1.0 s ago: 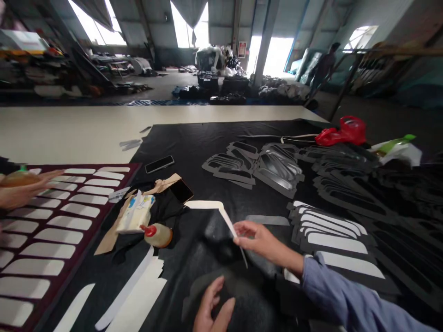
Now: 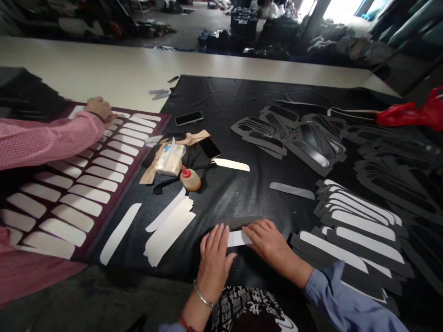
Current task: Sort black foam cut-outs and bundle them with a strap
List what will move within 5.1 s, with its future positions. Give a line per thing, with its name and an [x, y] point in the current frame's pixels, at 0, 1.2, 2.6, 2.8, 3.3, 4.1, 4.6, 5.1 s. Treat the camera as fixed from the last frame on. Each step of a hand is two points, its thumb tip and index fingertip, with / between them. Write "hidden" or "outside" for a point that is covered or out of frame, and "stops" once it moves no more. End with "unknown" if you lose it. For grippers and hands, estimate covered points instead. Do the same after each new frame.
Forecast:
white rounded strip: [237, 239] [232, 223] [242, 223] stops
single black foam cut-out: [239, 252] [239, 252] [239, 241] stops
left hand: [229, 250]/[229, 230] [226, 242]/[226, 227] stops
right hand: [248, 242]/[241, 230] [243, 227]/[239, 219] [265, 221]/[266, 224] stops

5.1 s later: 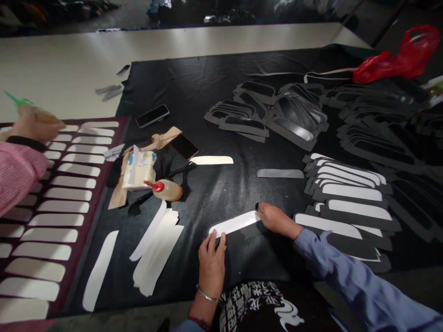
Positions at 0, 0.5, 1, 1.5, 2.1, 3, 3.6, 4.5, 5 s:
single black foam cut-out: [238, 236] [236, 238] [234, 243] [240, 237] [240, 236] [227, 223] [219, 218] [214, 219] [236, 228]
left hand: [222, 247]/[225, 234] [222, 247]/[225, 234] [222, 248]/[225, 234] [221, 248]/[225, 234] [221, 247]/[222, 235] [202, 268]/[204, 268] [200, 236]/[196, 225] unknown
right hand: [258, 213]/[258, 215] [232, 202]/[228, 191] [211, 215]/[204, 201] [255, 209]/[254, 207] [258, 213]/[259, 213] [269, 238]/[266, 238] [221, 209]/[218, 195] [236, 236]/[240, 219] [262, 228]/[264, 227]

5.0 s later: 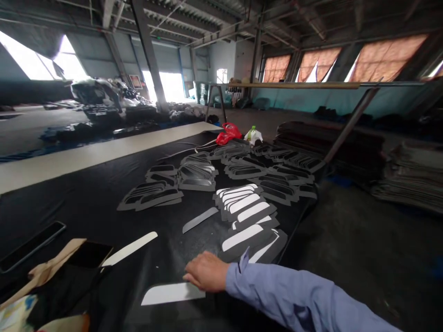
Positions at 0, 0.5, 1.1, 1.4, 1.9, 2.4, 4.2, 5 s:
stack of black foam cut-outs with white strips: [247, 219] [252, 212] [252, 215] [251, 218] [252, 218] [251, 218] [248, 215] [250, 211]
right hand: [185, 281]/[193, 277] [258, 226]/[256, 227] [257, 232]/[253, 231] [260, 242]/[256, 245] [266, 213]/[262, 211] [266, 225]/[262, 217] [243, 190]/[239, 188] [250, 197]/[246, 197]

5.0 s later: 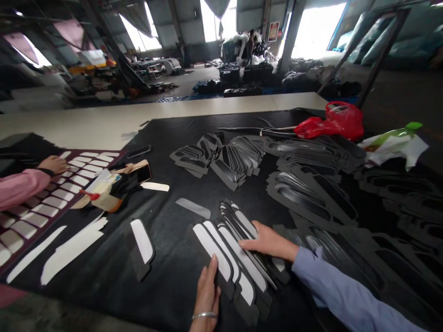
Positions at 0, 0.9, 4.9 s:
stack of black foam cut-outs with white strips: [234, 254] [229, 274] [207, 264]
left hand: [217, 256]/[217, 257] [210, 266]/[221, 260] [213, 299]/[204, 286]
right hand: [243, 240]/[247, 232] [228, 260]/[232, 250] [212, 297]/[214, 240]

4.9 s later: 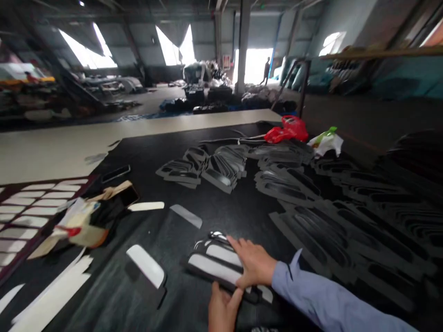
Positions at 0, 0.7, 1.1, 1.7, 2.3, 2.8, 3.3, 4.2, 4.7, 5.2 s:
stack of black foam cut-outs with white strips: [225, 265] [223, 273] [223, 279] [223, 286] [221, 295] [227, 294] [226, 298] [225, 252] [222, 262] [200, 246]
left hand: [239, 295]/[226, 289] [214, 307]/[222, 255] [216, 314]/[225, 266] [219, 317]/[223, 279] [217, 326]/[218, 289] [204, 293]/[218, 274] [211, 306]/[219, 280] [219, 260]/[219, 238] [215, 258]/[218, 236] [197, 243]/[201, 222]
right hand: [239, 290]/[226, 240] [238, 304]/[222, 260] [233, 311]/[228, 273] [231, 267]/[233, 254] [231, 267]/[228, 262] [234, 308]/[226, 267] [233, 331]/[224, 274] [235, 248]/[228, 222] [254, 248]/[253, 243] [235, 229]/[233, 226]

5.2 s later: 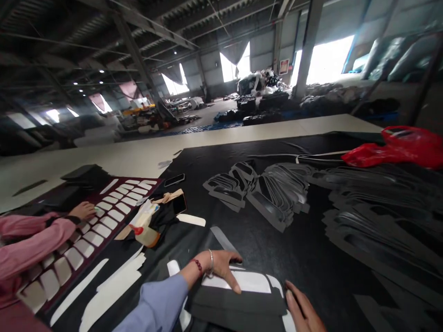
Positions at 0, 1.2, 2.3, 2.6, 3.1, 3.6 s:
stack of black foam cut-outs with white strips: [239, 297] [248, 312] [251, 310] [251, 309] [242, 278] hidden
left hand: [236, 297]/[243, 260] [230, 331]/[237, 272] [226, 329]/[230, 274] [230, 327]/[231, 274] [206, 260]/[209, 244] [244, 238]/[247, 228]
right hand: [290, 296]/[286, 284] outside outside outside unknown

